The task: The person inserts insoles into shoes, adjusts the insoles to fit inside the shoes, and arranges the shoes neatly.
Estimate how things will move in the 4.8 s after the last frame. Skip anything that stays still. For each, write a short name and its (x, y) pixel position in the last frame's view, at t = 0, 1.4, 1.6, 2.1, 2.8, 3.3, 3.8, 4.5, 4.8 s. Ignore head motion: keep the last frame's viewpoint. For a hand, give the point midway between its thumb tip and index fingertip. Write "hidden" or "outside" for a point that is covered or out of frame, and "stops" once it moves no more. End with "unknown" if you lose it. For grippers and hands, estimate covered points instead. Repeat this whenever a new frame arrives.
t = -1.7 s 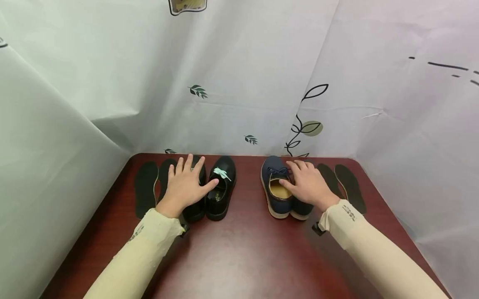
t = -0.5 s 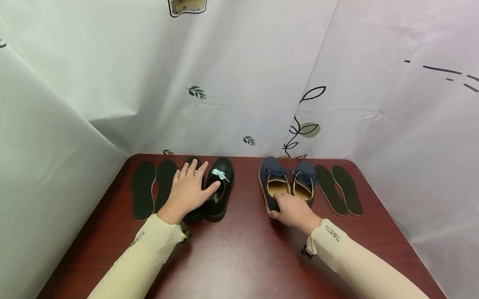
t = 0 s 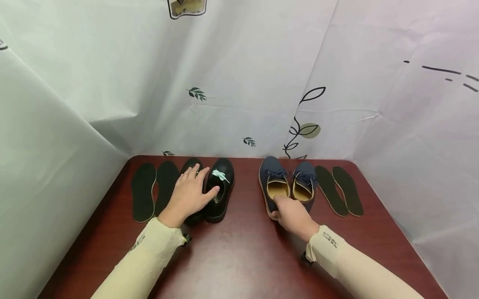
navy blue lace-up shoe: (275, 185) (268, 183) (266, 183) (260, 188) (257, 208) (253, 222) (251, 225) stops
left hand: (208, 178) (244, 176) (245, 174) (246, 181) (241, 202) (239, 218) (237, 221) (238, 220) (245, 216)
right hand: (273, 214) (271, 216) (269, 218) (264, 228) (258, 257) (250, 268) (246, 268) stops

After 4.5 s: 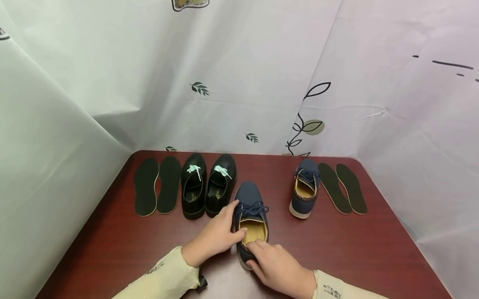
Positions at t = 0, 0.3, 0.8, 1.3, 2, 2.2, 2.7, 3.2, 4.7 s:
left hand: (239, 217) (246, 212) stops
right hand: (244, 262) (244, 263) (244, 262) (245, 263) (243, 258) (253, 245) (300, 212) (324, 200) (327, 200)

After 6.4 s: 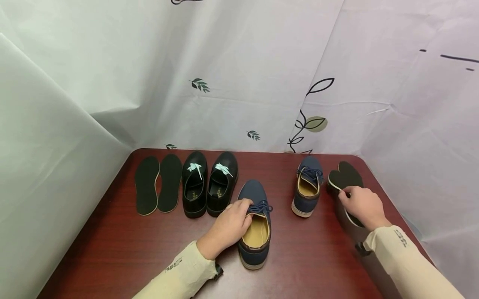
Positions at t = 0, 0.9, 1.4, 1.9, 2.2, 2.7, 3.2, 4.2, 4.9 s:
dark insole: (346, 195) (342, 196) (327, 205) (309, 229) (297, 245) (285, 254) (280, 254) (269, 252) (265, 249)
right hand: (342, 196) (337, 200) (320, 207) (297, 229) (287, 248) (273, 263) (272, 260) (259, 251) (257, 243)

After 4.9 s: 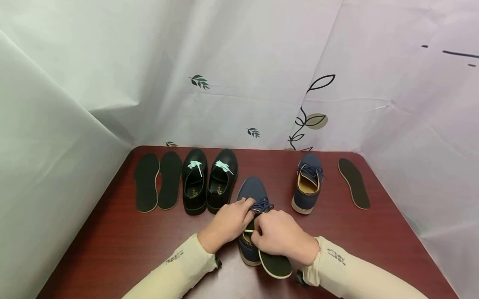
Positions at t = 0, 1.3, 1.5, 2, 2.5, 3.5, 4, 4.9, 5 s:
dark insole: (266, 247) (260, 237) (257, 232) (254, 235) (255, 229) stops
right hand: (258, 241) (259, 243) (256, 237) (243, 243) (254, 246) (246, 238) (248, 256) (249, 264) (249, 264)

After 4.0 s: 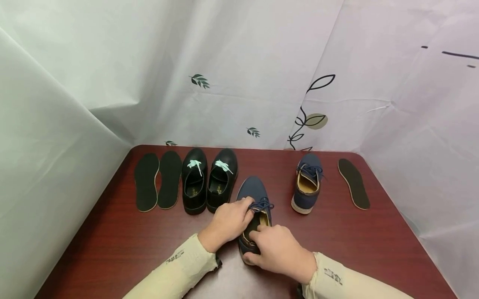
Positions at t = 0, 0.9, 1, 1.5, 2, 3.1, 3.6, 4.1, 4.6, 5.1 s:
navy blue lace-up shoe: (254, 218) (255, 218) (255, 218) (254, 217) (255, 217) (277, 168) (280, 171) (279, 176) stops
dark insole: (254, 227) (254, 227) (254, 227) (254, 231) (256, 232) (277, 184) (279, 181) (278, 180) stops
left hand: (251, 209) (251, 207) (250, 207) (245, 202) (243, 205) (261, 159) (263, 167) (263, 173) (265, 179) (266, 185)
right hand: (248, 256) (248, 263) (249, 263) (249, 267) (249, 267) (272, 214) (273, 208) (273, 204) (274, 200) (275, 200)

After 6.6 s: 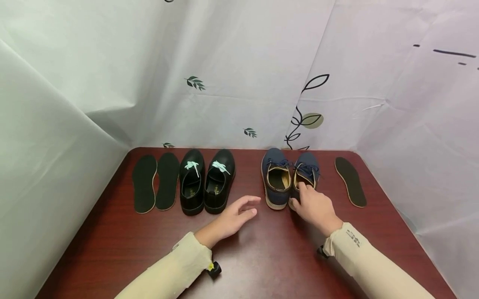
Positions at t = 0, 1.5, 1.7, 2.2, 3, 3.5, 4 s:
navy blue lace-up shoe: (305, 178) (305, 178) (309, 176) (305, 168) (272, 184) (258, 196) (250, 207)
left hand: (256, 207) (257, 205) (264, 198) (271, 176) (254, 176) (247, 194) (245, 204)
right hand: (294, 196) (297, 205) (300, 203) (297, 207) (270, 232) (254, 244) (248, 252)

